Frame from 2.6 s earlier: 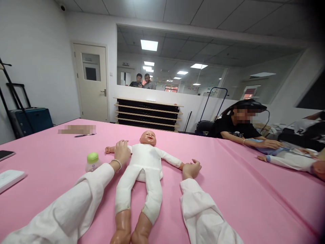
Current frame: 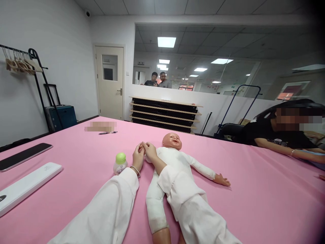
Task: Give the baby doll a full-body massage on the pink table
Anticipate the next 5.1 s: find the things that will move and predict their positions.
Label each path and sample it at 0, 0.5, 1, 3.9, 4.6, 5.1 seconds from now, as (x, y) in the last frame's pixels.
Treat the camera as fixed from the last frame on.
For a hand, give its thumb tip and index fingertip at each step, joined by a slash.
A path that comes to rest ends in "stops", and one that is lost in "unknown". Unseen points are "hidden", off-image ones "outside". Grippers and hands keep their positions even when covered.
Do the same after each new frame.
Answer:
baby doll in white bodysuit: (174, 163) (173, 169) hidden (181, 174) (192, 176) (186, 172)
left hand: (143, 147)/(143, 143) (136, 146)/(134, 145) (141, 155)/(141, 148) outside outside outside
right hand: (143, 142)/(142, 148) (134, 178)/(130, 172) unknown

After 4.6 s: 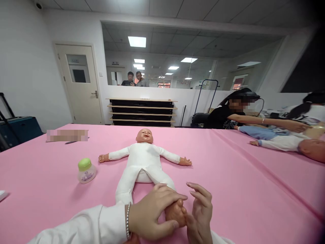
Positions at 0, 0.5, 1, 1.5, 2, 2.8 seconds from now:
left hand: (179, 229)/(189, 201) (178, 211)/(171, 207) (175, 221)/(180, 205) (179, 230)/(183, 202) (175, 216)/(179, 199) (175, 221)/(181, 201)
right hand: (189, 209)/(188, 192) (164, 223)/(170, 193) (180, 216)/(173, 192) (182, 204)/(171, 193) (175, 207)/(171, 188) (181, 201)/(171, 191)

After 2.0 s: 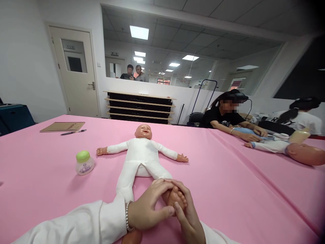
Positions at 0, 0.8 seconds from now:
right hand: (175, 200)/(172, 182) (181, 195)/(171, 185)

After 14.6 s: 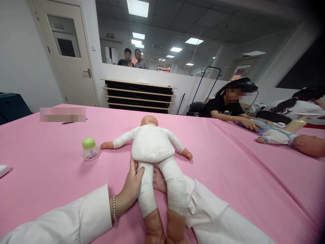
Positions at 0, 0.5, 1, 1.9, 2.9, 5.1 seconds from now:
small lotion bottle with green cap: (90, 149) (90, 149) (90, 149) (129, 160) (113, 153) (113, 153)
left hand: (145, 164)/(138, 149) (144, 164)/(137, 148) (118, 148)/(105, 132) (126, 160)/(137, 157) (133, 171)/(142, 158) (144, 172)/(146, 157)

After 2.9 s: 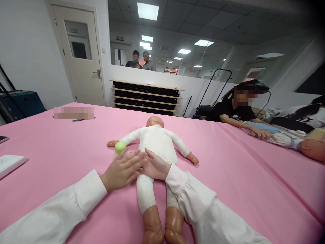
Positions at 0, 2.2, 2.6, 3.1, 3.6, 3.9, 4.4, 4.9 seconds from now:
left hand: (138, 170)/(148, 159) (149, 173)/(152, 158) (155, 159)/(163, 146) (157, 155)/(160, 145) (148, 149)/(152, 143) (155, 157)/(162, 149) (147, 149)/(152, 149) (158, 132)/(160, 126)
right hand: (144, 147)/(132, 153) (147, 146)/(129, 150) (157, 137)/(154, 128) (160, 153)/(156, 144) (171, 150)/(167, 144) (161, 159)/(155, 151) (169, 154)/(162, 150) (158, 134)/(157, 126)

